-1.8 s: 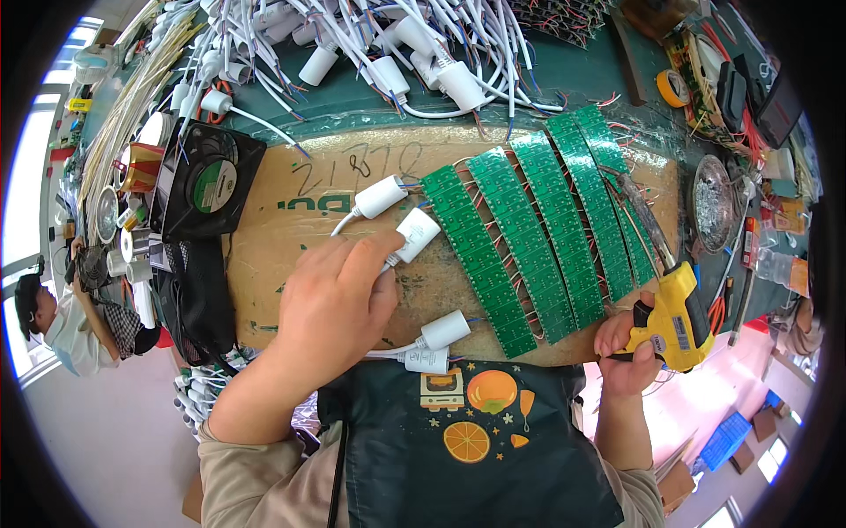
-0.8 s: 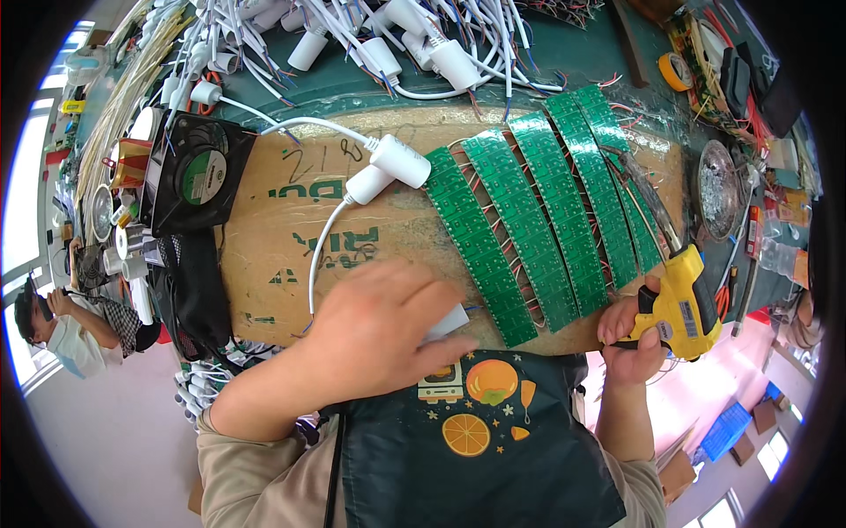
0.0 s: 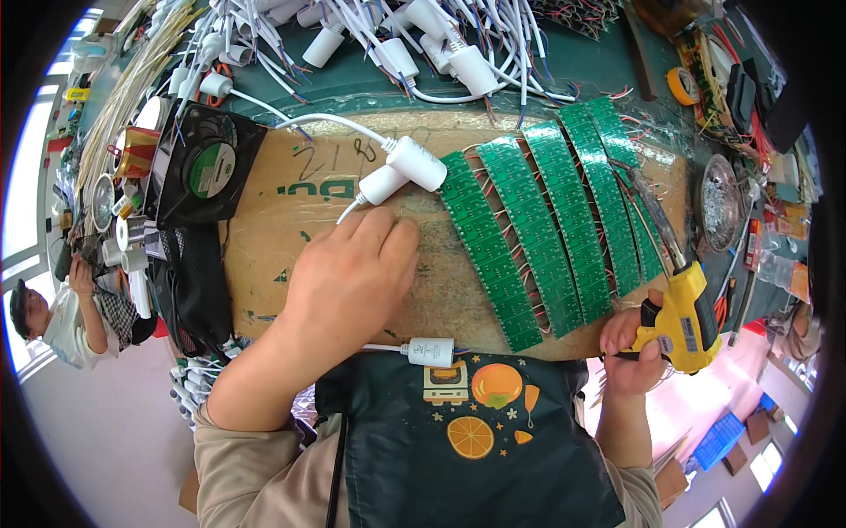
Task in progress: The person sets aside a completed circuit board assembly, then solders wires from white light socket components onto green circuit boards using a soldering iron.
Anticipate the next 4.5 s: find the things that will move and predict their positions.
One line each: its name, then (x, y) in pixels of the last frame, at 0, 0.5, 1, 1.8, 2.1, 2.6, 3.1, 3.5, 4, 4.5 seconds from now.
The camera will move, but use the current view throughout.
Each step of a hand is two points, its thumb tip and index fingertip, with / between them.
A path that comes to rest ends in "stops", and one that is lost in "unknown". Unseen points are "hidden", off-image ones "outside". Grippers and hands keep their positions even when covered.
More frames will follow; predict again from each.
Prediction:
yellow soldering gun: (683, 314) (664, 327) (610, 335) (593, 313) (592, 314) (603, 320) (590, 313) (611, 318) (609, 335) (591, 338)
white light socket with cable: (423, 267) (399, 228) (417, 215) stops
left hand: (402, 260)/(410, 231) (398, 259)/(416, 234) (414, 238)/(439, 218) (415, 236)/(438, 216) (417, 236)/(437, 216) (417, 235)/(437, 214) (417, 235)/(437, 214) (417, 235)/(436, 212) (415, 236)/(436, 212) (423, 233)/(438, 212)
right hand: (656, 347)/(649, 281) (635, 371)/(624, 292) (565, 381)/(561, 362) (555, 366)/(550, 323) (554, 366)/(551, 318) (565, 374)/(565, 308) (555, 365)/(550, 333) (571, 377)/(568, 306) (577, 402)/(561, 330) (543, 389)/(540, 365)

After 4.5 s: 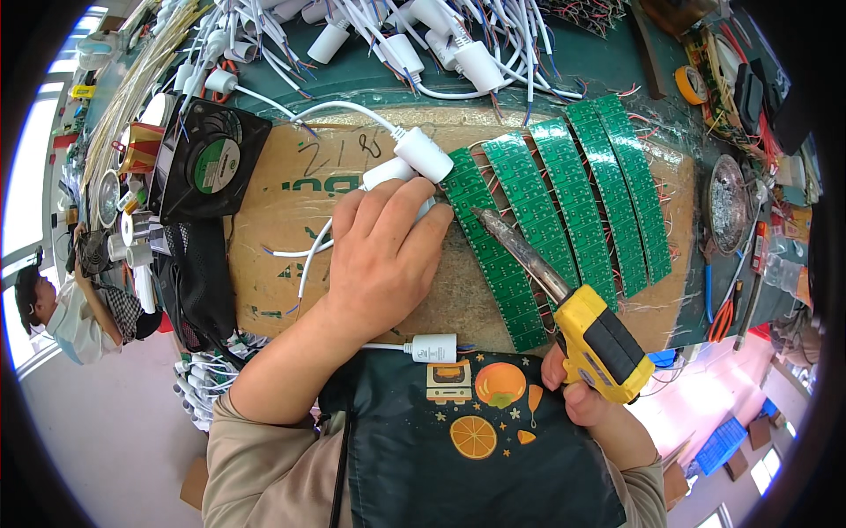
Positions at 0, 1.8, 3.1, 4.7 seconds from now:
white light socket with cable: (423, 207) hidden (413, 221) hidden
left hand: (428, 230)/(444, 209) (439, 222)/(445, 211) (448, 354)/(465, 318) unknown
right hand: (547, 390)/(545, 365) (543, 378)/(543, 369) (569, 398)/(566, 309) (561, 378)/(548, 366)

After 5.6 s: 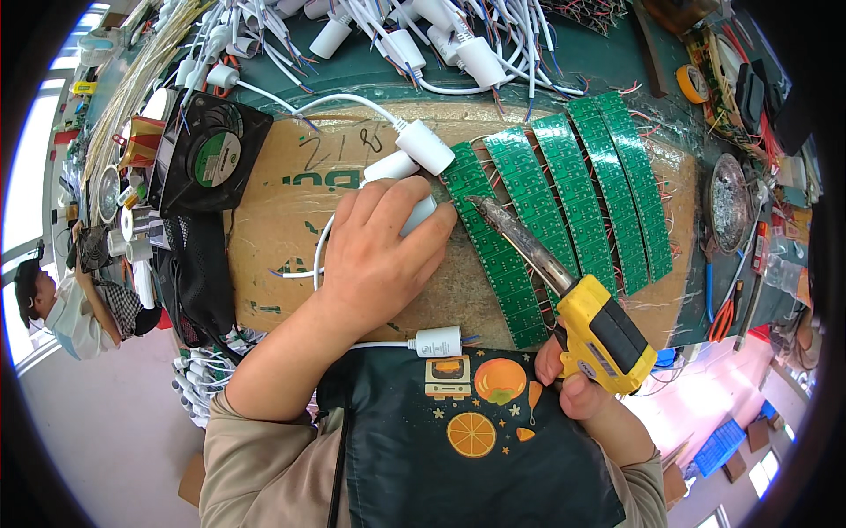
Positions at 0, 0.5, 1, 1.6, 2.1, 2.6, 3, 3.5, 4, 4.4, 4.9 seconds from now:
yellow soldering gun: (599, 330) (600, 330) (605, 328) (607, 327) (604, 330) (605, 334) (604, 333) (609, 333) (607, 336) (607, 336) (631, 339)
white light socket with cable: (418, 215) (413, 200) (411, 193) stops
white light socket with cable: (438, 342) (438, 342) (448, 353) (432, 273) (415, 236) (425, 232) stops
left hand: (431, 232)/(446, 212) (405, 230)/(414, 208) (448, 364)/(466, 332) (412, 292)/(433, 255) (420, 256)/(439, 231) (430, 243)/(455, 222) (430, 246)/(454, 223) (429, 249)/(455, 223) (436, 255)/(449, 222) unknown
right hand: (563, 381)/(552, 368) (561, 384)/(554, 349) (564, 390)/(558, 305) (571, 386)/(561, 302) (563, 391)/(557, 306) (569, 395)/(561, 323) (575, 389)/(561, 329) (579, 391)/(568, 316) (578, 392)/(565, 332) (578, 391)/(565, 332) (596, 398)/(587, 303)

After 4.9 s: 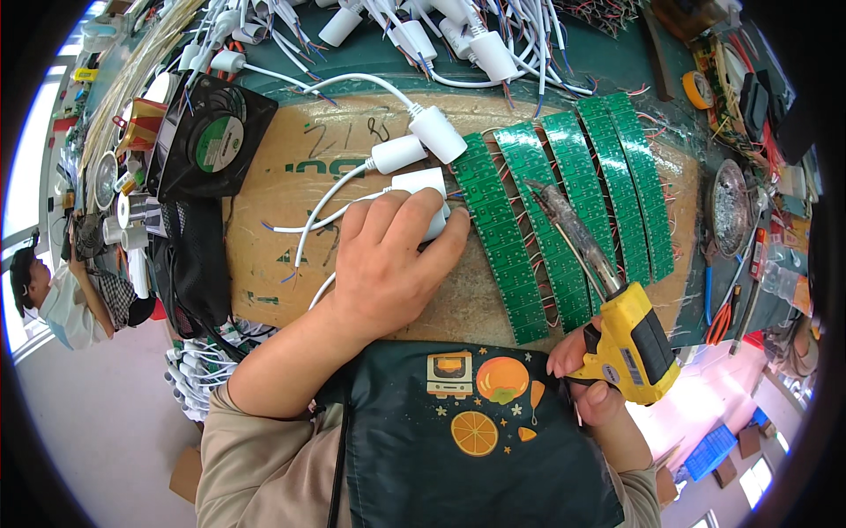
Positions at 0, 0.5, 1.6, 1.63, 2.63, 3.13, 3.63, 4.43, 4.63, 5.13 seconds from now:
yellow soldering gun: (634, 339) (639, 333) (627, 329) (627, 329) (636, 329) (631, 326) (630, 325) (637, 324) (633, 329) (601, 354)
white light socket with cable: (435, 223) (431, 223) (423, 186) stops
white light socket with cable: hidden hidden hidden hidden hidden hidden outside (443, 242) (436, 245) (443, 238)
left hand: (435, 244)/(463, 216) (434, 240)/(463, 212) (381, 51)/(410, 28) (370, 38)/(397, 12) outside outside outside (429, 270)/(457, 247) (432, 266)/(455, 247) (448, 251)/(472, 239)
right hand: (599, 397)/(590, 302) (606, 385)/(597, 300) (597, 383)/(588, 300) (598, 383)/(588, 300) (603, 382)/(592, 300) (599, 379)/(590, 300) (599, 377)/(589, 298) (607, 379)/(593, 296) (602, 385)/(588, 303) (559, 398)/(552, 373)

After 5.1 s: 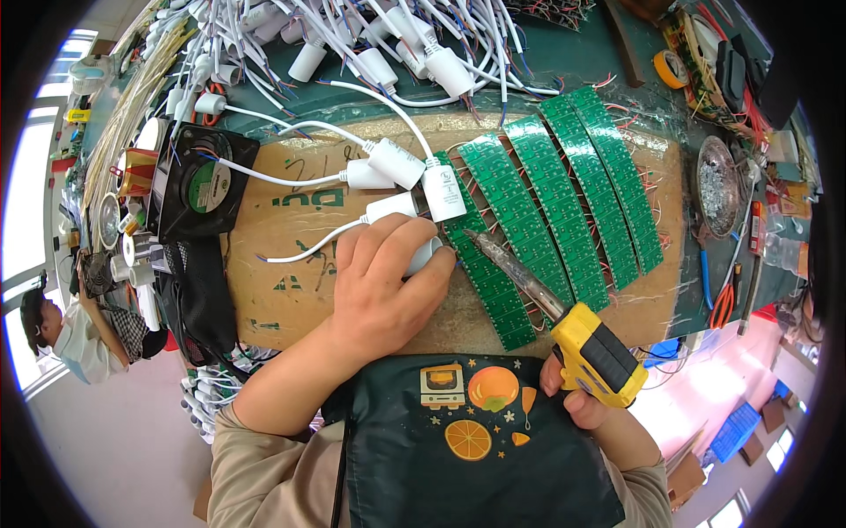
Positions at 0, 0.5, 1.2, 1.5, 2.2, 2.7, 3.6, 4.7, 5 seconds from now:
yellow soldering gun: (595, 351) (596, 354) (595, 349) (604, 353) (603, 356) (603, 355) (595, 351) (618, 348) (616, 353)
right hand: (555, 399)/(548, 374) (557, 396)/(559, 391) (561, 389)/(556, 385) (570, 402)/(555, 364) (568, 402)/(559, 384) (562, 400)/(559, 389) (559, 394)/(557, 389) (581, 413)/(566, 319) (578, 412)/(553, 364)

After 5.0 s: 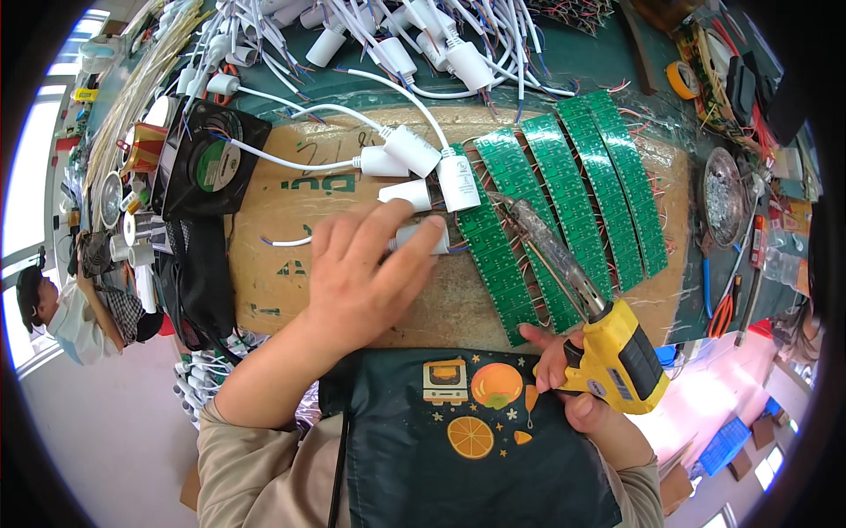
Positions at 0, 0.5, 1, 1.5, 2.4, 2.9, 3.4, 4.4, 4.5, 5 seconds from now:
yellow soldering gun: (620, 352) (626, 350) (637, 331) (638, 328) (640, 329) (639, 326) (637, 325) (642, 329) (642, 330) (631, 345)
white light socket with cable: (469, 67) (469, 67) (477, 70) (484, 72) (468, 55) (520, 20) (520, 66) stops
white light socket with cable: hidden hidden hidden hidden hidden hidden outside (446, 279) (450, 278) (441, 278)
left hand: (418, 255)/(436, 224) (408, 239)/(408, 189) (453, 82)/(485, 67) (455, 79)/(489, 54) (456, 81)/(470, 39) (503, 19)/outside outside (430, 299)/(445, 273) (434, 299)/(449, 277) (439, 297)/(461, 276)
right hand: (581, 410)/(558, 362) (584, 415)/(577, 328) (605, 385)/(592, 301) (603, 379)/(590, 300) (605, 379)/(596, 302) (604, 373)/(599, 299) (601, 373)/(595, 297) (610, 378)/(596, 299) (608, 380)/(596, 299) (596, 396)/(586, 315)

